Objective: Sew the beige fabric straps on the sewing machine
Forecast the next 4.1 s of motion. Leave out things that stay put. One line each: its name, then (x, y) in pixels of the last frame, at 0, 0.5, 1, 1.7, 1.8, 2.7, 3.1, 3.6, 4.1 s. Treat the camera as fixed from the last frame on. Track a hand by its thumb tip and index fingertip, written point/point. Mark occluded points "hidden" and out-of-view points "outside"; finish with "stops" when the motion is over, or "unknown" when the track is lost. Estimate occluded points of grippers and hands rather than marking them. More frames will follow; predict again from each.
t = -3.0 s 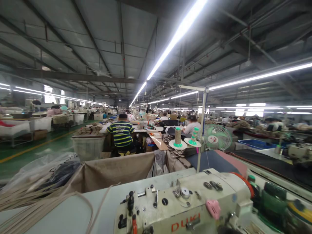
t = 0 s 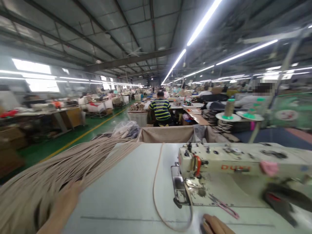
beige fabric strap: hidden outside outside outside (227, 229) (226, 227) (227, 230) outside (241, 232)
small metal thread snips: hidden (228, 207) (221, 202) (227, 207) (227, 206) (228, 209) (229, 210) (231, 211) hidden

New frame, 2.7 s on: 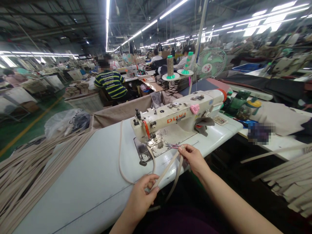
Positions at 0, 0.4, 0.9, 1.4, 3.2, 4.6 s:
beige fabric strap: (175, 158) (175, 159) (175, 163) (182, 156) (174, 146) (176, 145)
left hand: (159, 186)/(159, 177) (160, 184)/(160, 180) (162, 187)/(164, 187) (142, 191)/(143, 200) (135, 184)/(142, 181) (134, 184)/(142, 182)
right hand: (178, 146)/(179, 150) (178, 147)/(178, 150) (179, 147)/(182, 154) (206, 128)/(210, 135) unknown

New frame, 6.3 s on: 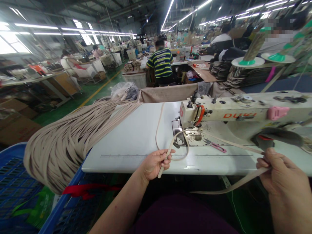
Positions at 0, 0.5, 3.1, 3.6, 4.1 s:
beige fabric strap: (232, 144) (234, 145) (97, 213) hidden hidden
beige fabric strap: (159, 148) (159, 148) (159, 148) (159, 148) (169, 158)
left hand: (169, 156)/(173, 152) (168, 155)/(173, 151) (66, 202)/(59, 196) unknown
right hand: (258, 150)/(271, 159) (260, 153)/(269, 159) (120, 216)/(101, 219) (151, 178)/(146, 181) (200, 156)/(187, 147)

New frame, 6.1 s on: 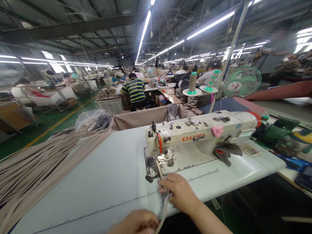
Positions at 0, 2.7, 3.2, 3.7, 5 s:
beige fabric strap: (165, 208) hidden hidden (163, 191) (155, 162)
beige fabric strap: hidden (311, 224) (304, 214) (222, 187) (181, 189)
small metal thread snips: (167, 197) outside (290, 221) hidden hidden
right hand: (160, 188)/(159, 185) (277, 216)/(273, 221) (276, 204)/(266, 205) (221, 194)/(220, 197) (185, 204)/(185, 209)

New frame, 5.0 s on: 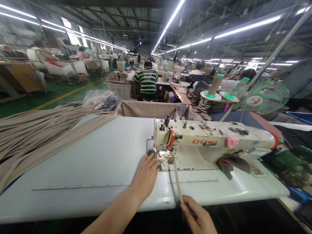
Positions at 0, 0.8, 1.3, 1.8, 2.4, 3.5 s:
beige fabric strap: (157, 156) (154, 150) (154, 141) (153, 133) (152, 128) (119, 145)
beige fabric strap: (179, 189) (165, 181) (160, 170) (160, 168) (161, 167) (159, 161)
small metal thread snips: hidden hidden (166, 186) (166, 184) (168, 181) (138, 165)
left hand: (157, 168)/(161, 163) (152, 150)/(155, 144) unknown
right hand: (181, 204)/(179, 208) (167, 192)/(166, 176) (163, 185)/(159, 172) (163, 182)/(160, 171) (166, 179)/(163, 170) (139, 161)/(136, 169)

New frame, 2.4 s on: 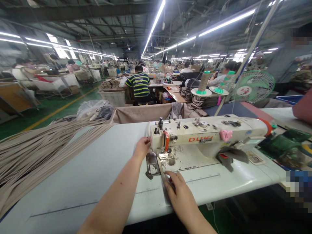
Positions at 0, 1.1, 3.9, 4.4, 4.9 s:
beige fabric strap: (148, 132) (116, 155) hidden hidden hidden
beige fabric strap: (161, 170) (158, 165) (161, 168) stops
small metal thread snips: (171, 184) (138, 172) (164, 186) stops
left hand: (152, 143)/(152, 142) (124, 177)/(124, 175) unknown
right hand: (168, 182)/(164, 173) (138, 168)/(136, 176) (165, 185)/(162, 171) (165, 186)/(162, 172) (168, 189)/(162, 171)

